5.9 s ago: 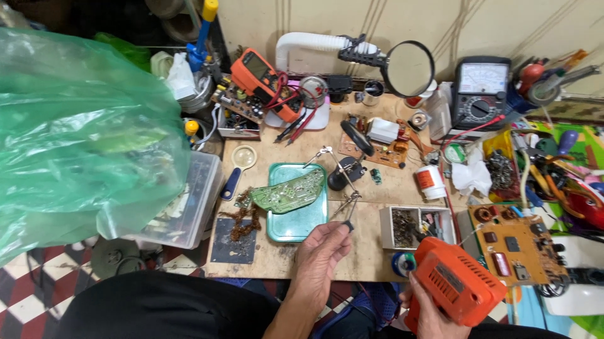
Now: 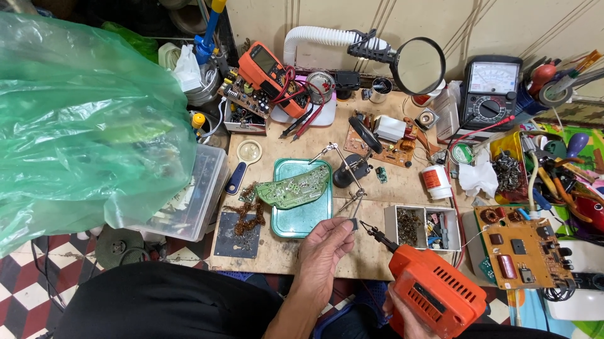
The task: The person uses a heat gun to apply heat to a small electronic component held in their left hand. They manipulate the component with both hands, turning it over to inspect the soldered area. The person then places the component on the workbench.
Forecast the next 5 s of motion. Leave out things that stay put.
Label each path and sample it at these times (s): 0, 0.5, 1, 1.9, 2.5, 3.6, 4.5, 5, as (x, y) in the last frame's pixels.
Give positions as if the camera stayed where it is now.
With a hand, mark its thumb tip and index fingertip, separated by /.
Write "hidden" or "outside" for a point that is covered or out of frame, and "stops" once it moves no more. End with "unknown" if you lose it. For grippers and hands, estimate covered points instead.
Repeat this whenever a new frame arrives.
orange soldering gun: hidden hidden (439, 291) (436, 289) (455, 278) (420, 229) stops
small black electronic component: (354, 224) (354, 225) (354, 226) (355, 226) (352, 224) (364, 237) (337, 232) (345, 234)
left hand: (348, 226)/(346, 221) (347, 226)/(346, 221) (350, 226)/(347, 221) (349, 226)/(347, 221) (346, 225)/(345, 220) (357, 232)/(364, 225) (327, 227)/(327, 206) (334, 230)/(333, 214)

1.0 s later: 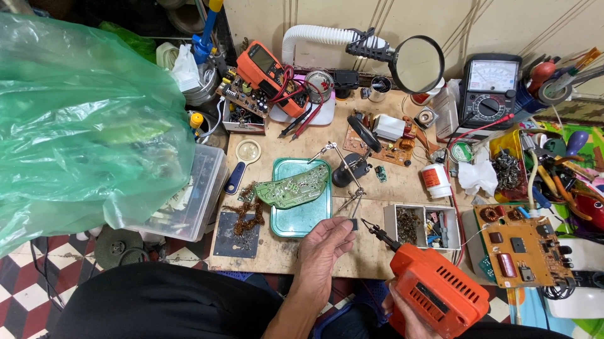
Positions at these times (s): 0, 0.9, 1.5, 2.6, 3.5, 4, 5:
orange soldering gun: (439, 289) (435, 287) (454, 276) (420, 227) stops
small black electronic component: (354, 224) (354, 224) (351, 222) (363, 236) (336, 231) (344, 233) (347, 237)
left hand: (349, 225)/(347, 219) (348, 224)/(347, 220) (346, 223)/(344, 219) (356, 231)/(363, 223) (326, 226)/(326, 204) (334, 229)/(333, 212) (337, 231)/(336, 215)
right hand: (390, 286)/(416, 264) (389, 283)/(426, 254) (419, 262)/(459, 259) (390, 245)/(387, 230) (357, 239)/(356, 227) (361, 234)/(353, 234) (359, 238)/(354, 235)

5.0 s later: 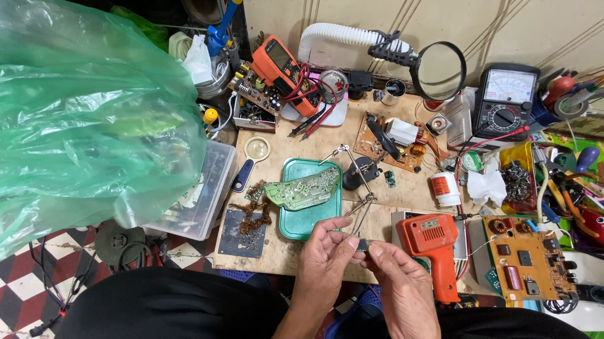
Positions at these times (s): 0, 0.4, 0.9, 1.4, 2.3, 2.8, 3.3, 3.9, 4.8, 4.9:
orange soldering gun: (430, 237) (430, 237) (430, 237) (430, 237) (430, 237) (430, 237) (430, 237) (427, 234) (455, 265) (455, 266)
small black electronic component: (362, 245) (365, 248) (367, 248) (367, 247) (368, 247) (372, 249) (372, 257) (374, 244) (377, 250) (377, 250)
left hand: (354, 239)/(352, 223) (358, 242)/(355, 224) (360, 246)/(365, 238) (362, 244)/(365, 240) (365, 244)/(367, 241) (368, 246)/(369, 245) (372, 249)/(372, 249) (374, 246)/(372, 243) (380, 251)/(374, 249) (379, 252)/(374, 250)
right hand: (374, 247)/(368, 243) (376, 247)/(371, 244) (381, 246)/(372, 244) (378, 252)/(374, 245) (378, 256)/(373, 251) (375, 255)/(374, 252) (379, 259)/(373, 257) (429, 261)/(452, 243) (427, 269)/(419, 285) (427, 269)/(419, 284)

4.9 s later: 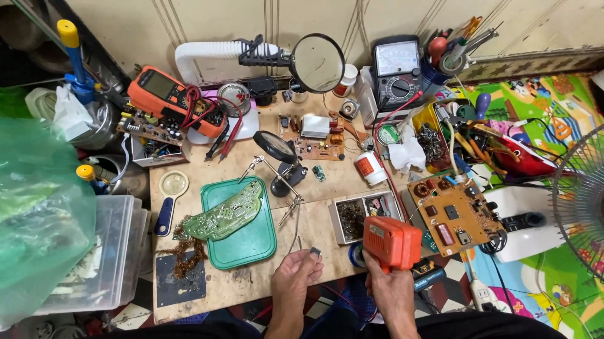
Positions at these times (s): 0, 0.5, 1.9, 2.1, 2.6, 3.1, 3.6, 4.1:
orange soldering gun: (391, 242) (397, 246) (395, 245) (395, 247) (396, 267) (379, 274) (402, 252) (398, 242)
small black electronic component: (314, 251) (312, 249) (300, 244) stops
left hand: (315, 253)/(314, 251) (312, 252)/(310, 250) (299, 249)/(297, 244) stops
right hand: (367, 254)/(364, 270) (370, 258)/(369, 269) (365, 249)/(364, 253) (365, 252)/(367, 251) (360, 274)/(366, 264) (345, 288)/(341, 294) (370, 257)/(365, 266) (368, 248)/(371, 245)

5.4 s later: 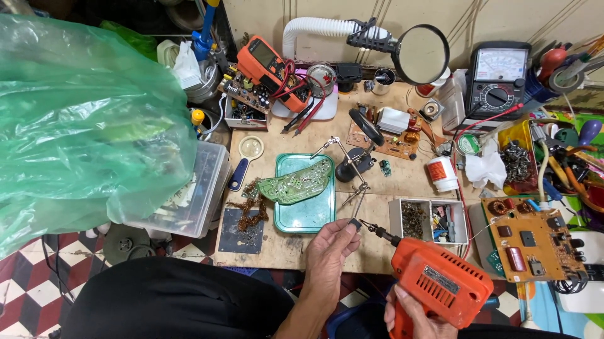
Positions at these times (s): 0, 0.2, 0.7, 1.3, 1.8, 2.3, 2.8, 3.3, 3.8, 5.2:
right hand: (398, 280)/(392, 295) (398, 281)/(395, 286) (397, 283)/(414, 257) (397, 281)/(402, 273) (397, 282)/(396, 284) (397, 283)/(423, 250) (404, 282)/(413, 270) (398, 284)/(409, 272) (395, 281)/(394, 283) (398, 283)/(407, 272)

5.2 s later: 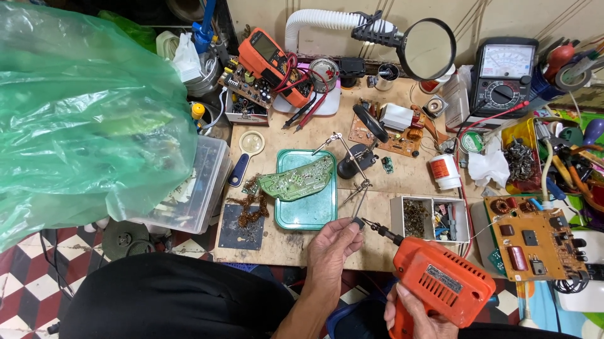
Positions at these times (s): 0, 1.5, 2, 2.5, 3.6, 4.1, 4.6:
orange soldering gun: (442, 280) (441, 281) (440, 281) (443, 281) (450, 282) stops
right hand: (400, 282)/(409, 271) (399, 282)/(397, 290) (397, 281)/(393, 294) (399, 282)/(399, 284) (406, 281)/(416, 268) (411, 279)/(415, 269) (408, 279)/(417, 262)

